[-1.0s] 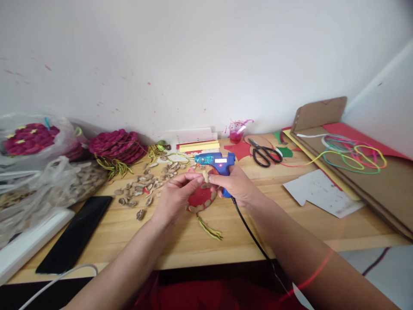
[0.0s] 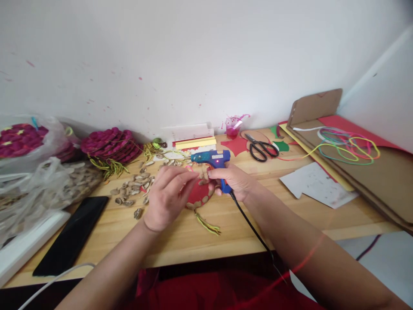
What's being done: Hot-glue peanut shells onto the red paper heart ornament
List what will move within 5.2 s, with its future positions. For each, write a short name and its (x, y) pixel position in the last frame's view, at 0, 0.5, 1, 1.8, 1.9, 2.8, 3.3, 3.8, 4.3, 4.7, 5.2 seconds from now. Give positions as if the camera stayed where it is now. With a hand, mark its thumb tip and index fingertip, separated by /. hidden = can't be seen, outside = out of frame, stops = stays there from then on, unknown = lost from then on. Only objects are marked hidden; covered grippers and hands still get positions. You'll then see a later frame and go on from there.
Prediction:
left hand: (195, 180)/(198, 175) (192, 192)/(209, 182) (187, 189)/(205, 178) (193, 185)/(196, 179) (194, 183)/(194, 183) (207, 186)/(200, 188) (188, 184)/(193, 186) (198, 187)/(202, 189) (199, 187)/(204, 189) stops
right hand: (205, 177)/(207, 176) (205, 184)/(205, 184) (201, 182)/(202, 184) (204, 169)/(207, 172) (207, 165)/(210, 170) (208, 172)/(208, 175) stops

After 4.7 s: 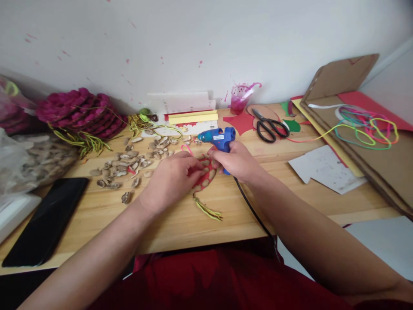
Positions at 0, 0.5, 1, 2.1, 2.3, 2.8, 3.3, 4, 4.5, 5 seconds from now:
blue hot glue gun: (221, 139) (221, 140) (221, 140) (221, 140) (222, 141) (222, 140) (226, 133) stops
left hand: (200, 170)/(204, 171) (201, 169)/(204, 172) (190, 169)/(205, 165) (205, 179)/(206, 176) (205, 179)/(206, 177) (206, 180)/(206, 176) (180, 175)/(190, 160) (140, 183)/(145, 176) (135, 194)/(141, 196) (115, 191)/(120, 188)
right hand: (208, 153)/(210, 156) (208, 153)/(210, 156) (208, 153)/(210, 155) (207, 152)/(210, 156) (208, 153)/(210, 157) (208, 153)/(210, 156) (209, 144)/(211, 147) stops

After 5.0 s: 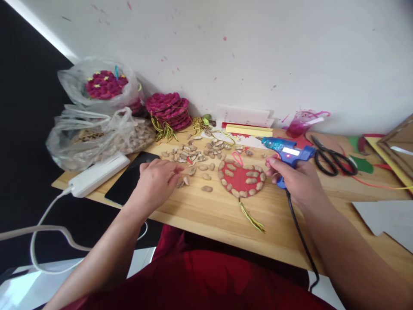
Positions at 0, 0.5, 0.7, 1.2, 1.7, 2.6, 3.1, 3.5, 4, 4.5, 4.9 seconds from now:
pale peanut shell half: hidden (186, 180) (186, 183) (192, 187) stops
left hand: (180, 173)/(181, 172) (183, 175)/(185, 175) (189, 184)/(191, 181) (174, 164)/(181, 157) (176, 160)/(188, 159) (181, 156)/(189, 158) (191, 155)/(195, 151) (186, 156)/(191, 157) (164, 140)/(173, 137) (171, 147)/(181, 143) (163, 154)/(171, 145)

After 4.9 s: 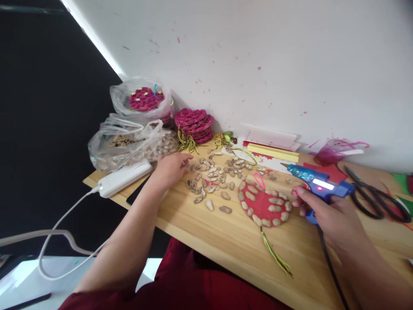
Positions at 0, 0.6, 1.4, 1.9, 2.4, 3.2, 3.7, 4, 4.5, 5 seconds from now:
tan peanut shell: hidden hidden (226, 205) (239, 229) (240, 231) (255, 207) (256, 207) (247, 188) (256, 208) (255, 208)
left hand: (184, 166)/(191, 158) (195, 171)/(199, 163) (225, 205)/(235, 196) (236, 219)/(233, 219) (239, 225)/(241, 231) (258, 204)/(253, 206) (255, 199)/(255, 199) (244, 187)/(248, 185) (253, 201)/(257, 202) (252, 202)/(256, 205)

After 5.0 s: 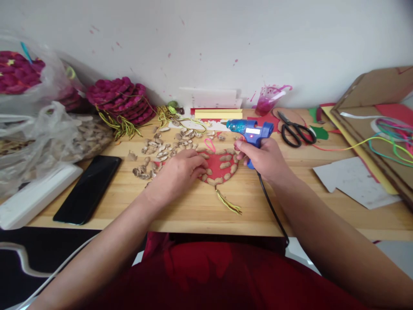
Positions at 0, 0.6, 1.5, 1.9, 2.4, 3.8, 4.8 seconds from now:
blue hot glue gun: (253, 134) (255, 134) (257, 132) (257, 132) (259, 130) (261, 130) (258, 127)
left hand: (203, 167)/(208, 168) (199, 157)/(200, 158) (185, 158)/(179, 166) (140, 159)/(147, 157) (138, 156)/(142, 164) (153, 140)/(161, 140) (162, 129)/(164, 132)
right hand: (234, 143)/(237, 146) (234, 141)/(238, 144) (236, 140)/(239, 144) (236, 140)/(240, 142) (236, 138)/(241, 141) (238, 137)/(245, 140) (251, 129)/(248, 142)

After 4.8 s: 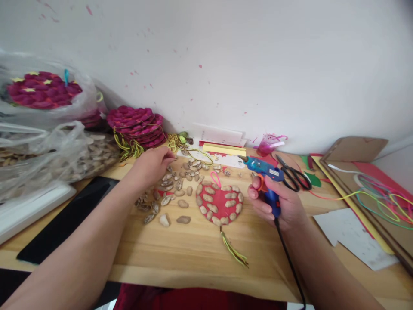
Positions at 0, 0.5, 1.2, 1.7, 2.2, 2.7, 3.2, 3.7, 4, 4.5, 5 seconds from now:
tan peanut shell: hidden hidden hidden hidden hidden hidden hidden hidden hidden (188, 171) (209, 179)
left hand: (173, 159)/(173, 161) (182, 156)/(183, 153) (175, 162)/(179, 162) (186, 166)/(194, 165) (190, 171)/(194, 169) (190, 174)/(193, 169) (184, 169)/(190, 168) (187, 168)/(191, 167) (186, 168)/(192, 169) (186, 171)/(189, 171) (209, 182)/(206, 181)
right hand: (264, 177)/(258, 187) (261, 179)/(253, 187) (257, 181)/(249, 187) (256, 181)/(248, 188) (255, 181)/(247, 187) (255, 181)/(247, 188) (255, 181)/(247, 188) (254, 180)/(248, 188) (254, 181)/(248, 187) (255, 181)/(249, 187) (248, 184)/(247, 186)

